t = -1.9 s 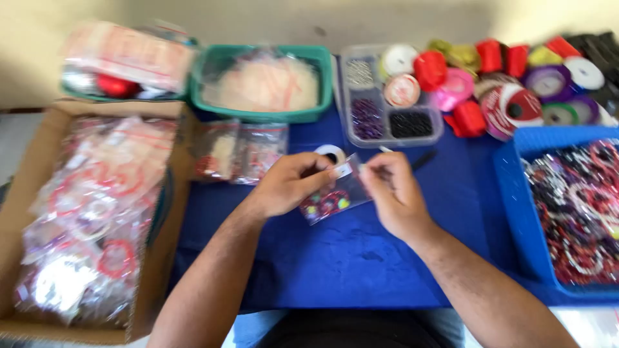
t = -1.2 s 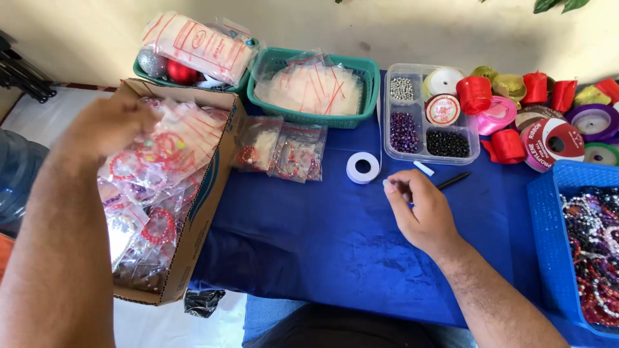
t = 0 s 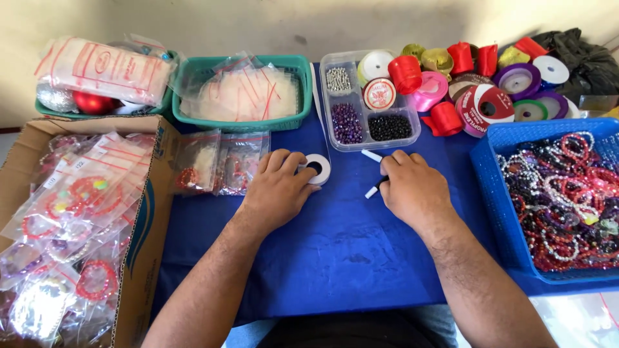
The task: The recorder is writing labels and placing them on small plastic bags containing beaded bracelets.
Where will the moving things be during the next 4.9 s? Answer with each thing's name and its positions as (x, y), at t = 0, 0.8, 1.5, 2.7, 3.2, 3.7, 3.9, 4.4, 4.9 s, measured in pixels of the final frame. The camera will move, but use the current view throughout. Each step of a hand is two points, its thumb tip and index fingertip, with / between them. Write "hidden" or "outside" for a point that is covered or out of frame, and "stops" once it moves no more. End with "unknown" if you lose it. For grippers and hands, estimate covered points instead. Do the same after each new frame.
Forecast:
white label roll: (314, 169) (314, 188) stops
black pen with white end: (382, 181) (352, 197) (360, 194) (366, 209) (363, 210) (369, 207) (366, 207) (367, 207) (371, 203)
left hand: (315, 188)/(314, 170) (321, 211)/(318, 183) (313, 202)/(319, 181) stops
right hand: (386, 185)/(388, 175) (331, 202)/(330, 185) (336, 200)/(338, 184) (338, 201)/(339, 194) (334, 201)/(336, 193) (339, 198)/(340, 193) (336, 200)/(339, 193) (338, 199)/(341, 194) (341, 196)/(342, 190)

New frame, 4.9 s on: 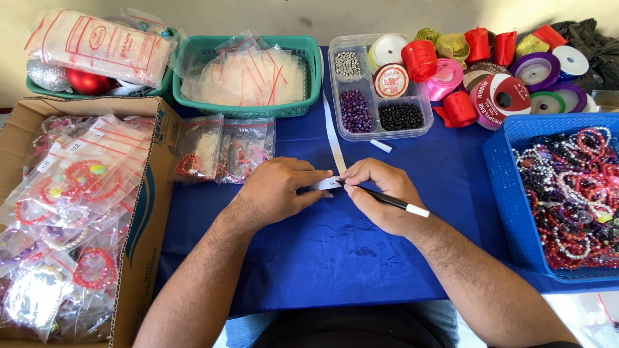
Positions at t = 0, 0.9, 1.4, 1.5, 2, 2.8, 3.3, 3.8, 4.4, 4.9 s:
white label roll: (319, 183) (317, 183) (317, 181) (317, 181) (319, 181) (325, 170) (328, 164) (330, 169) stops
black pen with white end: (385, 198) (417, 187) (402, 168) (402, 168) (411, 162) stops
clear bag with red and pale bead bracelet: (246, 151) (246, 151) (246, 151) (246, 151) (246, 151) (246, 151) (246, 151) (246, 151) (254, 152) (319, 195)
small white label marked 123: (332, 182) (333, 180) (331, 178) (331, 179) (333, 178) (335, 170) (350, 161) (349, 160) (349, 164) (336, 184)
left hand: (324, 198)/(331, 178) (324, 197)/(329, 174) (326, 197)/(327, 175) (326, 197)/(327, 174) (322, 197)/(326, 173) (322, 187)/(330, 162) (323, 185)/(333, 164) (308, 160)/(303, 145) (268, 133)/(259, 136) (316, 170)/(321, 176)
right hand: (351, 189)/(353, 184) (381, 154)/(378, 145) (416, 165)/(418, 147) (416, 162)/(418, 141) (331, 189)/(340, 170) (342, 177)/(343, 165) (359, 161)/(357, 156) (357, 163)/(358, 158) (353, 168)/(355, 163) (346, 185)/(347, 176)

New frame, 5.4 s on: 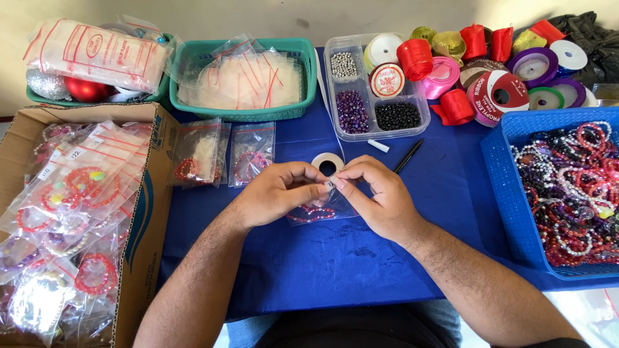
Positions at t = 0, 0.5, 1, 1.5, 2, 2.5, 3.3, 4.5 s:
white label roll: (327, 168) (327, 168) (327, 168) (327, 168) (327, 168) (327, 168) (330, 177) (321, 182)
black pen with white end: (403, 162) (403, 162) (403, 162) (403, 162) (404, 182) (411, 180) (365, 198) (371, 204)
clear bag with red and pale bead bracelet: (319, 201) (319, 201) (324, 203) (286, 136) (98, 169) (128, 156) stops
small white label marked 123: (329, 184) (329, 180) (332, 183) (206, 165) (84, 148) (95, 144) (120, 134) (120, 134)
left hand: (320, 186)/(326, 186) (320, 185)/(321, 185) (324, 189)/(325, 189) (268, 118)/(272, 121) (82, 166)/(74, 174) (270, 145)/(263, 129) (323, 196)/(327, 179) (319, 198)/(326, 177)
right hand: (339, 185)/(340, 180) (338, 185)/(342, 168) (342, 184)/(342, 160) (364, 159)/(367, 149) (403, 158)/(411, 153) (397, 165)/(414, 161) (346, 207)/(344, 180) (351, 203)/(360, 177)

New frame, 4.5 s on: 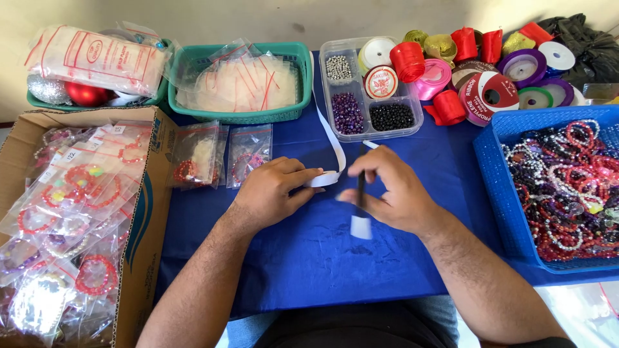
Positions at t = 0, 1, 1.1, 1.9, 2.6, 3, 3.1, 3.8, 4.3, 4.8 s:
black pen with white end: (361, 193) (360, 204) (360, 204) (362, 202) (367, 199) (363, 198) (363, 198) (362, 197) (403, 158) (393, 156)
small white label marked 124: hidden hidden hidden hidden (325, 181) (325, 182) (325, 182) (326, 181) (325, 175) (322, 166)
left hand: (313, 193)/(320, 173) (315, 194)/(321, 174) (315, 194)/(322, 175) (316, 195)/(322, 175) (316, 195)/(321, 176) (317, 196)/(323, 175) (316, 195)/(323, 175) (316, 195)/(322, 175) (321, 195)/(317, 170) (317, 180)/(315, 160)
right hand: (345, 198)/(353, 172) (337, 197)/(338, 186) (335, 197)/(337, 187) (340, 195)/(341, 186) (345, 190)/(345, 184) (344, 189)/(344, 183) (343, 190)/(345, 185) (346, 187)/(347, 184) (410, 146)/(419, 124) (401, 151)/(408, 137)

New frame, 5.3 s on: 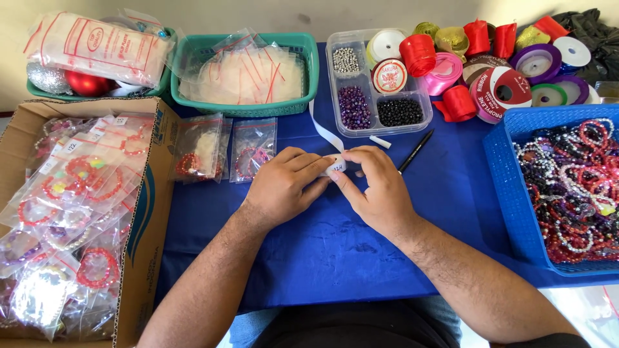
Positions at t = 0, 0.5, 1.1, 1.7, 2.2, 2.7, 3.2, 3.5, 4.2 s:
white label roll: (329, 165) (328, 165) (324, 153) stops
clear bag with red and purple bead bracelet: (253, 149) (253, 149) (253, 149) (256, 145) (279, 148) (317, 203) stops
small white label marked 124: (337, 167) (338, 165) (346, 156) (347, 157) (340, 169) (332, 178) stops
left hand: (326, 182)/(333, 159) (327, 180)/(329, 159) (323, 172)/(327, 150) (283, 142)/(268, 128) (283, 141)/(278, 143) (320, 183)/(327, 173) (317, 191)/(329, 170) (321, 189)/(326, 167) (322, 185)/(325, 161)
right hand: (335, 175)/(345, 155) (337, 171)/(345, 156) (353, 160)/(359, 153) (352, 163)/(355, 158) (348, 170)/(353, 165) (342, 176)/(340, 173) (338, 181)/(338, 181) (336, 183)/(338, 179) (344, 176)/(345, 159)

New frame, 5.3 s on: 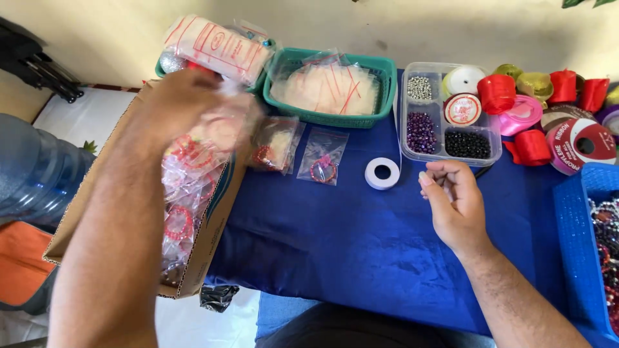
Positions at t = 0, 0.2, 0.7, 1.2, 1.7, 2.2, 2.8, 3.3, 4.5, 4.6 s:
white label roll: (382, 173) (382, 173) (382, 173) (391, 168) (396, 181) (392, 190) (383, 185) stops
black pen with white end: (477, 175) (477, 175) (477, 175) (477, 197) (448, 179) (435, 170) (442, 171) (463, 199) (451, 209) (455, 211)
clear bag with red and purple bead bracelet: (224, 124) (195, 139) (207, 128) stops
left hand: (225, 99)/(220, 91) (194, 116)/(188, 108) (300, 59)/(293, 56) (383, 187)/(389, 166) (388, 197)/(392, 181) (385, 202)/(394, 187) (384, 197)/(392, 181) (385, 199)/(394, 181) stops
right hand: (423, 181)/(430, 170) (423, 180)/(429, 172) (458, 170)/(476, 162) (465, 183)/(482, 189) (419, 201)/(421, 179) (406, 204)/(410, 185) (413, 203)/(419, 185) (431, 202)/(437, 201) (409, 204)/(414, 196) (410, 206)/(415, 199)

